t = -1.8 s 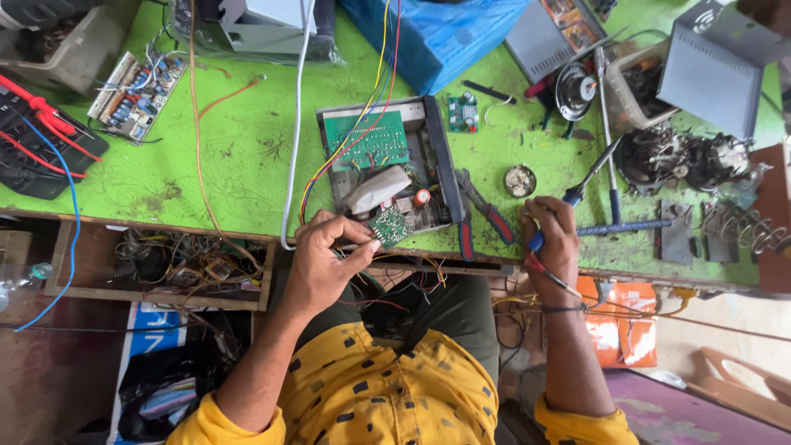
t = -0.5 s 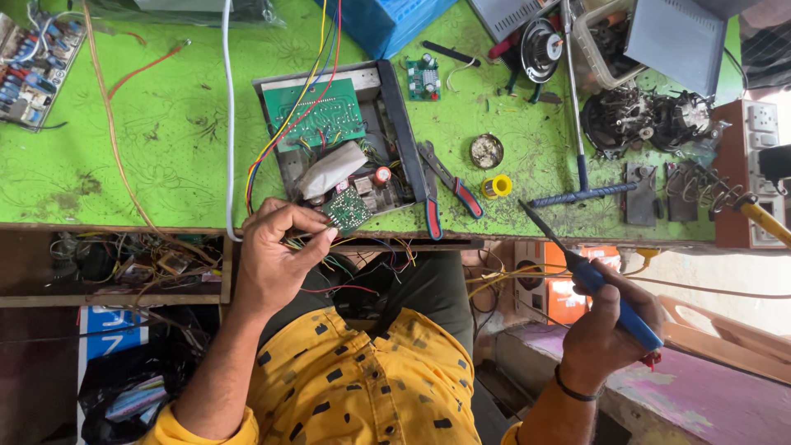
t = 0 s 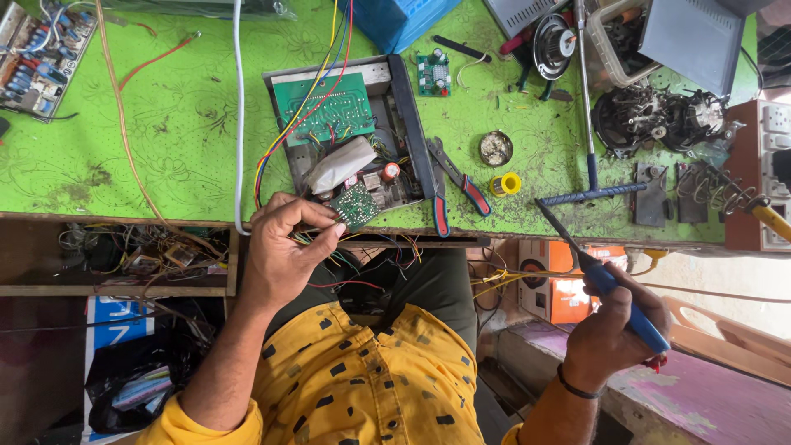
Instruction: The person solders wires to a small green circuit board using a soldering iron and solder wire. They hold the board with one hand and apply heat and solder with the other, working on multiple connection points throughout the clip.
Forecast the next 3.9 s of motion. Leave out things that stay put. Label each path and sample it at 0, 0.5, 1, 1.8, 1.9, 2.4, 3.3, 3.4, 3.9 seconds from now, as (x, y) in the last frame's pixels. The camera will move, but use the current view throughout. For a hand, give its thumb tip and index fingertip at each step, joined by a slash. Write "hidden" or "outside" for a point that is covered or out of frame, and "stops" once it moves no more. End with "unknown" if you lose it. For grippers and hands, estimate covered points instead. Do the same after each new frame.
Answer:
blue-handled soldering iron: (596, 274) (569, 272) (563, 270) (558, 261) (560, 260) (562, 260) (585, 272) (619, 272) (555, 197)
left hand: (341, 229)/(328, 230) (336, 235)/(322, 221) (529, 315)/(546, 242) (522, 231)/(530, 217) (525, 229)/(536, 218) (522, 232)/(527, 226) (526, 259)/(521, 249) (507, 285)/(501, 282) (364, 305)/(363, 304)
right hand: (629, 292)/(624, 284) (620, 271)/(590, 264) (606, 265)/(583, 259) (601, 254)/(579, 251) (603, 251)/(581, 248) (603, 246)/(586, 242) (629, 279)/(613, 265) (648, 287)/(637, 270) (560, 202)/(565, 189)

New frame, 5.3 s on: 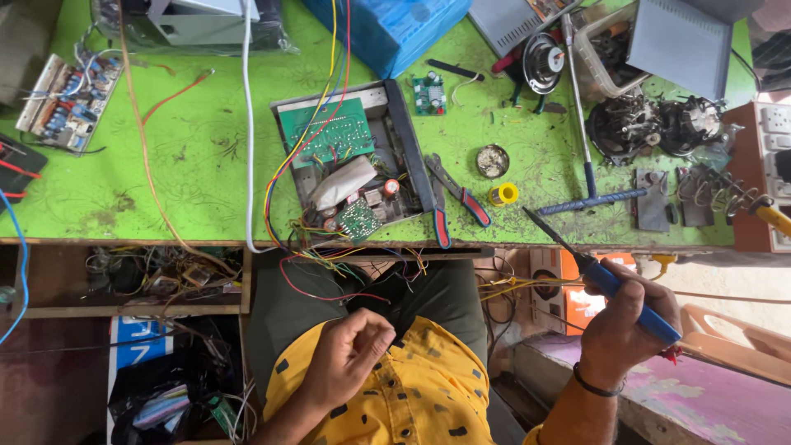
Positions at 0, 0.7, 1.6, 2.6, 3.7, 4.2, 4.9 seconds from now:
blue-handled soldering iron: (598, 274) (551, 278) (525, 267) (529, 266) (602, 298) (585, 283) (582, 277)
left hand: (388, 335)/(386, 338) (412, 299)/(410, 293) (463, 242)/(459, 237) (460, 232)/(452, 228) (334, 246)/(330, 231) (331, 251)/(327, 239) (332, 251)/(325, 240)
right hand: (638, 286)/(620, 281) (607, 263)/(582, 271) (570, 250)/(553, 251) (582, 251)/(550, 255) (630, 313)/(621, 304) (614, 292)/(606, 285) (611, 287)/(605, 281)

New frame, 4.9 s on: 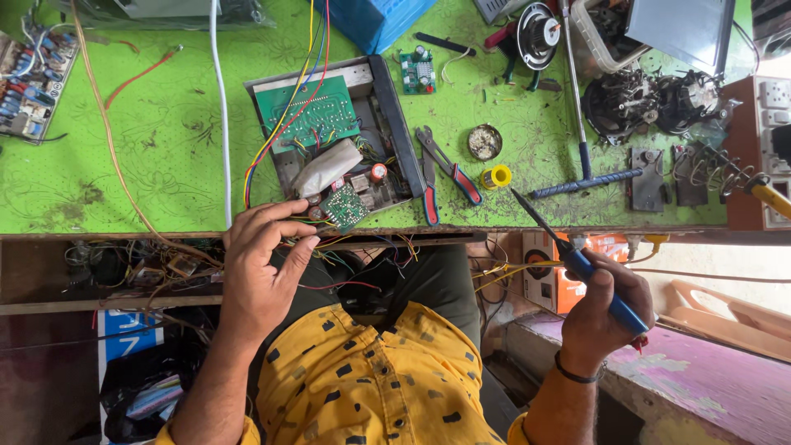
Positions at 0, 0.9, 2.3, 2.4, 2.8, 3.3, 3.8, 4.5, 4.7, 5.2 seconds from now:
blue-handled soldering iron: (576, 262) (581, 260) (444, 222) stops
left hand: (317, 241)/(309, 230) (323, 244)/(312, 236) (340, 237)/(333, 226) stops
right hand: (606, 271)/(599, 265) (609, 273)/(601, 264) (484, 212)/(472, 215) stops

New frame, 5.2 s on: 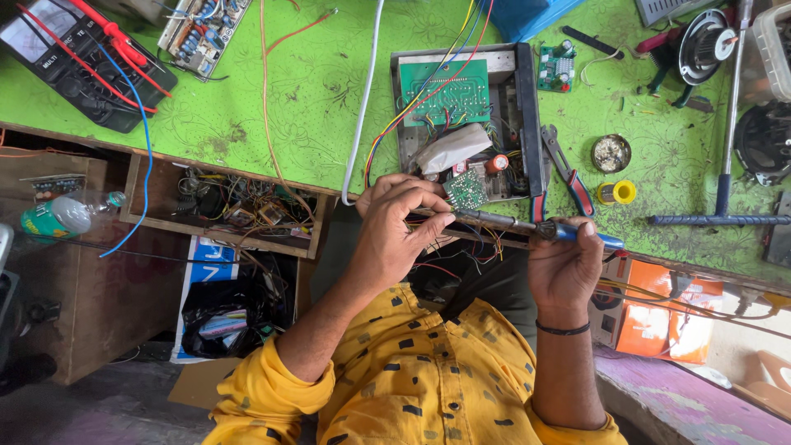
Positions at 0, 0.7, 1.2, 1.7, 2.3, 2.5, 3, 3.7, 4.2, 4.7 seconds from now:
blue-handled soldering iron: (544, 230) (544, 229) (544, 230) (601, 243) (560, 281) (552, 275) (547, 273) (556, 271) (548, 275) (546, 275)
right hand: (591, 228)/(577, 226) (592, 229)/(578, 227) (592, 229)/(577, 227) (660, 260)/(645, 258) (583, 311)/(614, 295) (570, 300)/(599, 287) (566, 298)/(594, 282) (575, 300)/(606, 287) (562, 299)/(594, 289) (560, 300)/(589, 289)

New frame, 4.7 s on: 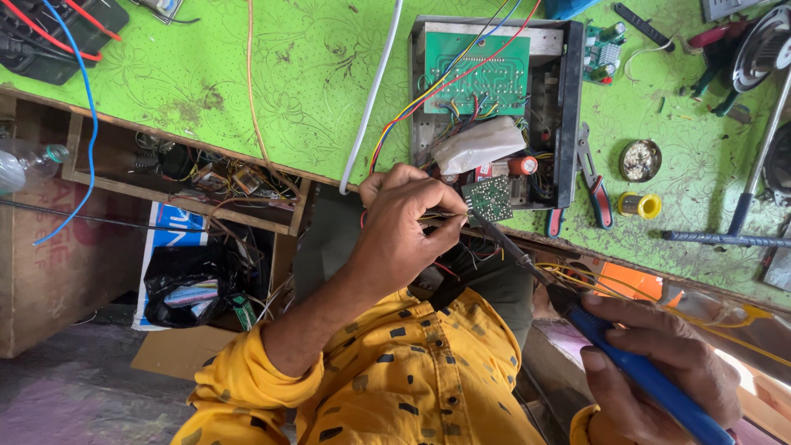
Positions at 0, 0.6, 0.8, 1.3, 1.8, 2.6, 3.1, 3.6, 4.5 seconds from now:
blue-handled soldering iron: (573, 308) (576, 307) (576, 307) (593, 315) (580, 316) (575, 312) stops
left hand: (461, 227)/(461, 213) (459, 225)/(469, 207) (455, 224)/(474, 194) (450, 224)/(473, 172) (454, 229)/(475, 177) (453, 228)/(474, 181) stops
right hand: (588, 338)/(623, 332) (590, 340)/(626, 327) (596, 336)/(628, 322) (622, 349)/(651, 336) (596, 344)/(630, 341) (592, 339)/(621, 333) (586, 339)/(621, 332) stops

